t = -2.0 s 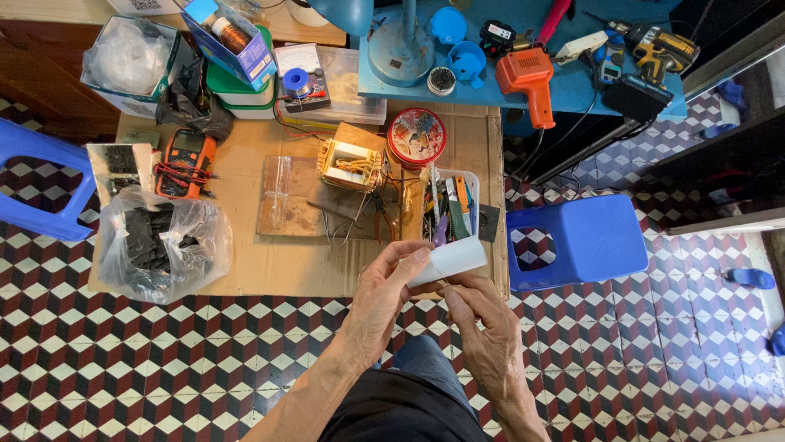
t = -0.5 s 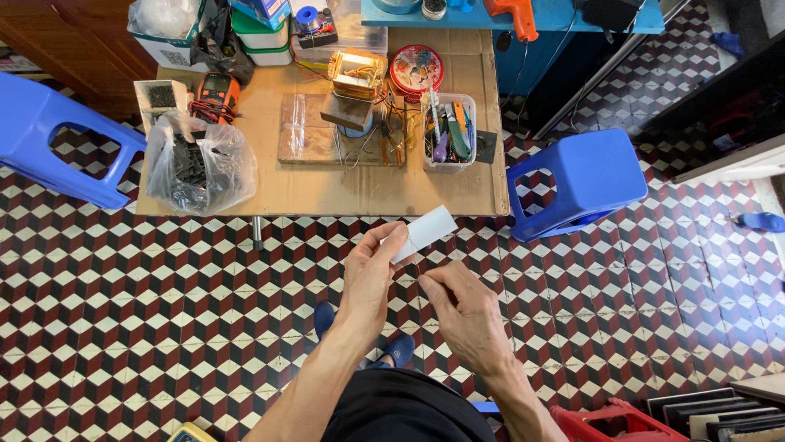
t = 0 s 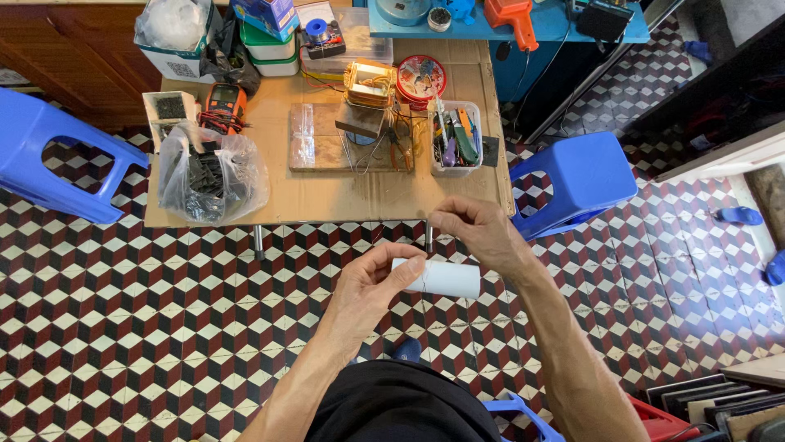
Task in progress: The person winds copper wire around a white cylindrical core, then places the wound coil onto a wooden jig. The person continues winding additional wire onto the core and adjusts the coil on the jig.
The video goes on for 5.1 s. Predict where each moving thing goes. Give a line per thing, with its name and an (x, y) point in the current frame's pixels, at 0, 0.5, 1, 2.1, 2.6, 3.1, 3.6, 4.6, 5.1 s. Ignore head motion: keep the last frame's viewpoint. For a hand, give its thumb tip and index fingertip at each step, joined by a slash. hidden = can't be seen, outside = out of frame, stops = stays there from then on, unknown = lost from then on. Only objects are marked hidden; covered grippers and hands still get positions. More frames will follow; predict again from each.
white cylindrical core: (437, 277) (405, 245) (421, 284) (411, 237) (407, 259) (399, 303) (371, 276) (378, 304) (363, 301)
thin copper wire: (426, 258) (398, 259) (415, 269) (402, 245) (394, 258) (387, 295) (364, 272) (367, 294) (362, 296)
left hand: (416, 268)/(422, 265) (383, 233)/(386, 229) (386, 288)/(403, 264) (373, 239)/(388, 226) (361, 253)/(380, 241) (362, 291)/(374, 276) (348, 271)/(351, 258) (345, 289)/(362, 275) (350, 297)/(350, 288)
right hand: (434, 217)/(431, 222) (407, 292)/(406, 298) (419, 217)/(418, 217) (405, 264)/(402, 261) (396, 260)/(394, 268) (396, 252)/(390, 243) (404, 269)/(405, 271) (388, 247)/(387, 246) (404, 278)/(406, 283)

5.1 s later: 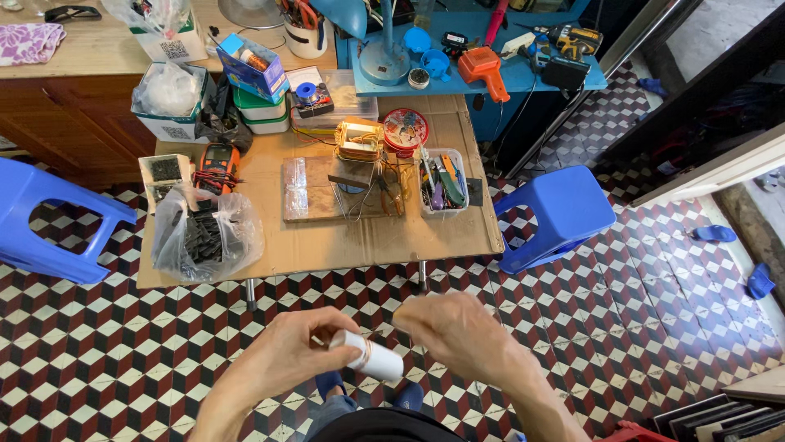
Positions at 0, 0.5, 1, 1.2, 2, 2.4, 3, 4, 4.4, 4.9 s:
white cylindrical core: (367, 356) (382, 355) outside (386, 424) outside (354, 400) (367, 410) (306, 395) (285, 402) (256, 399)
thin copper wire: (365, 351) (376, 354) outside (382, 428) outside (349, 410) (357, 419) (318, 412) (324, 397) (307, 415)
left hand: (354, 354)/(353, 343) (364, 353)/(363, 344) outside/(382, 440) (374, 432)/(366, 406) outside (345, 425)/(336, 394) (336, 424)/(358, 394) (299, 423)/(301, 386) (273, 431)/(279, 394) (243, 423)/(254, 391)
right hand: (406, 329)/(408, 334) (416, 361)/(421, 366) (410, 406)/(412, 402) outside/(408, 435) outside outside/(372, 434) outside/(375, 436) (355, 415)/(350, 388) (376, 390)/(365, 383) outside/(381, 433)

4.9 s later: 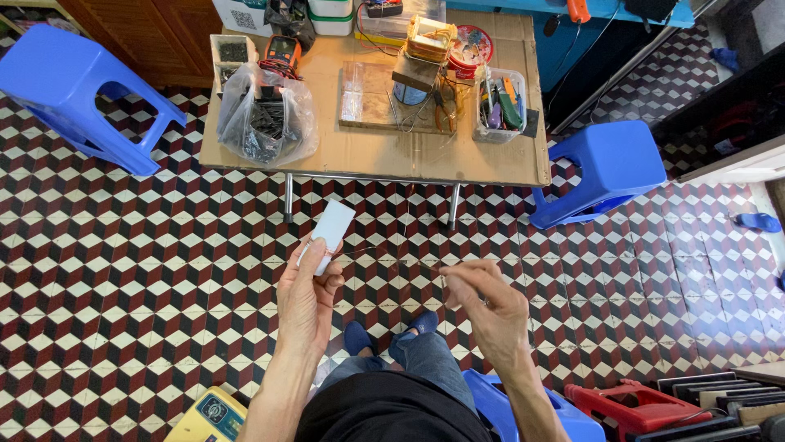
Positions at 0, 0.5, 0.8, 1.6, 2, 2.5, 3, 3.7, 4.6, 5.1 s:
white cylindrical core: (326, 236) (308, 206) (302, 214) (170, 313) (128, 351) (260, 310) (179, 348) (186, 380) (209, 333) (210, 340)
thin copper wire: (374, 250) (348, 273) (352, 278) (202, 327) (205, 355) (244, 319) (204, 334) (171, 377) (203, 338) (200, 347)
left hand: (317, 248)/(322, 233) (296, 217)/(302, 205) (291, 226)/(294, 214) (164, 320)/(159, 316) (125, 349)/(118, 345) (249, 332)/(254, 299) (136, 363)/(184, 321) (165, 396)/(197, 349) (190, 355)/(205, 321) (193, 357)/(210, 330)
right hand: (450, 281)/(442, 271) (418, 361)/(404, 352) (424, 362)/(415, 350) (508, 312)/(503, 311) (575, 354)/(571, 355) (374, 362)/(372, 334) (252, 343)/(251, 356) (184, 360)/(194, 350) (228, 376)/(239, 337) (227, 382)/(222, 365)

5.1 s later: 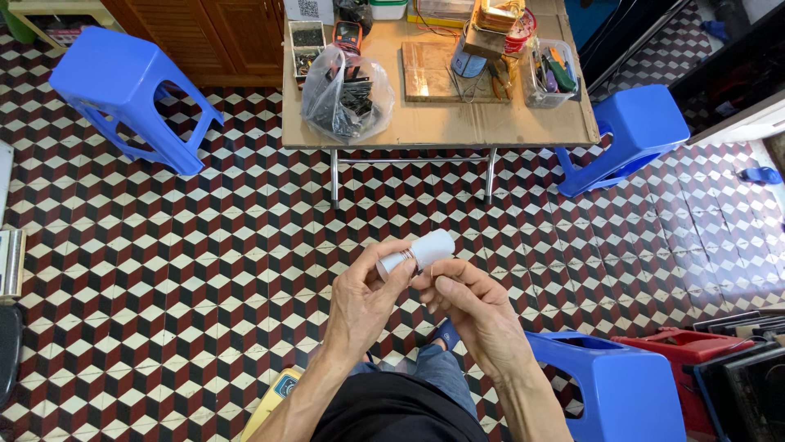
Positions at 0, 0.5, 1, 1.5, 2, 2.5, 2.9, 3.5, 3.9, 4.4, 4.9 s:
white cylindrical core: (416, 254) (417, 263) (425, 269) (432, 277) (431, 273) (443, 282) (458, 308) (451, 317) (454, 329) (454, 332) (435, 236)
thin copper wire: (411, 260) (417, 265) (430, 274) (437, 274) (434, 273) (440, 277) (464, 304) (440, 305) (440, 314) (441, 319) (430, 242)
left hand: (408, 267)/(410, 249) (416, 279)/(415, 252) (430, 294)/(432, 267) (434, 292)/(439, 269) (429, 280)/(437, 267) (437, 285)/(447, 271) (459, 315)/(472, 297) (435, 301)/(449, 298) (436, 308)/(451, 310) (441, 316)/(453, 314) (429, 255)/(426, 228)
right hand: (446, 282)/(432, 273) (447, 274)/(442, 260) (450, 272)/(444, 257) (454, 268)/(455, 251) (471, 275)/(459, 261) (474, 275)/(473, 259) (490, 271)/(503, 261) (491, 275)/(499, 263) (484, 268)/(495, 266) (489, 258)/(507, 256) (456, 294)/(455, 295)

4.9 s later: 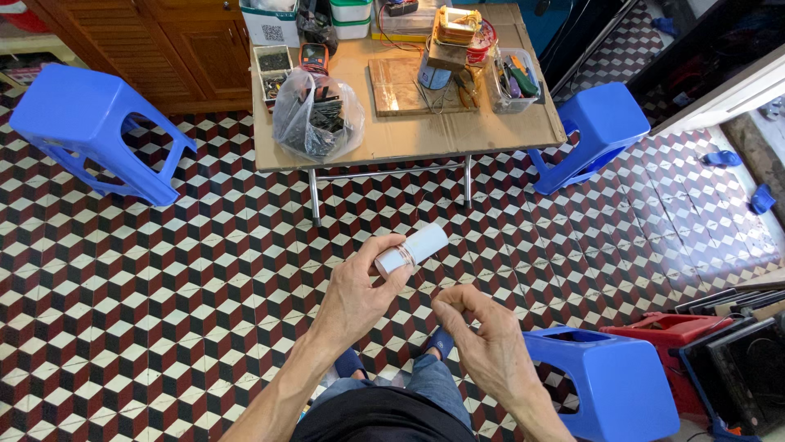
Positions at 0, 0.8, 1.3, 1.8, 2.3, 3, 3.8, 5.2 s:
white cylindrical core: (411, 250) (422, 286) (432, 318) (420, 317) (417, 323) (417, 280) (424, 341) (513, 345)
thin copper wire: (406, 257) (421, 285) (424, 313) (416, 313) (415, 320) (406, 282) (415, 334) (498, 345)
left hand: (406, 270)/(402, 243) (417, 298)/(411, 276) (419, 322)/(417, 306) (411, 325)/(405, 307) (406, 332)/(401, 314) (404, 284)/(396, 272) (416, 336)/(422, 320) (496, 346)/(502, 339)
right hand: (435, 307)/(435, 307) (457, 291)/(458, 291) (470, 280)/(467, 283) (464, 298)/(457, 296) (459, 305)/(453, 306) (416, 331)/(412, 333) (444, 322)/(430, 304) (511, 362)/(507, 342)

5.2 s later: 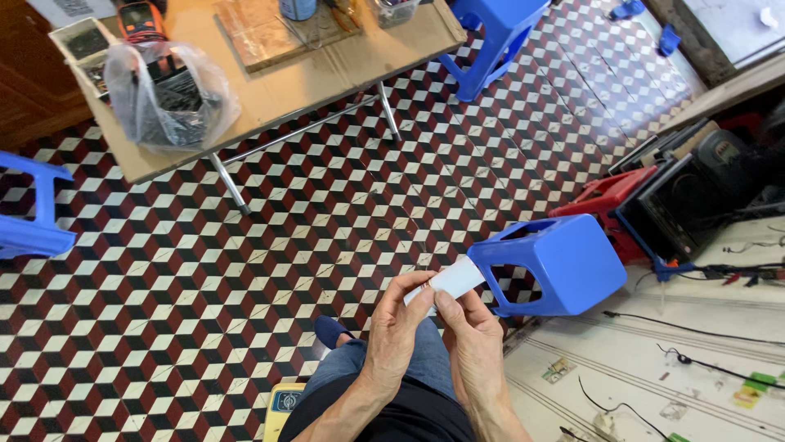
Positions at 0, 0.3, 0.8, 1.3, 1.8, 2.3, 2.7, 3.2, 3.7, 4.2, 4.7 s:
white cylindrical core: (445, 284) (507, 298) (551, 318) (553, 330) (563, 302) (559, 270) (612, 175) (350, 178) (336, 146) (293, 148) (268, 165)
thin copper wire: (430, 289) (485, 300) (553, 285) (556, 295) (544, 276) (580, 233) (598, 167) (350, 181) (333, 157) (287, 158) (267, 169)
left hand: (425, 293)/(434, 282) (481, 284)/(492, 287) (533, 275)/(548, 271) (543, 272)/(557, 276) (523, 237)/(523, 258) (607, 211)/(587, 220) (606, 143)/(611, 152) (383, 86)/(395, 64) (282, 135)/(275, 113) (305, 175)/(267, 129) (275, 185)/(252, 139)
right hand: (447, 300)/(442, 280) (489, 311)/(506, 289) (526, 321)/(570, 300) (527, 327)/(574, 319) (539, 297)/(584, 299) (554, 279)/(593, 251) (589, 183)/(619, 161) (374, 169)/(337, 146) (355, 136)/(324, 134) (307, 145)/(289, 141) (320, 145)/(302, 168)

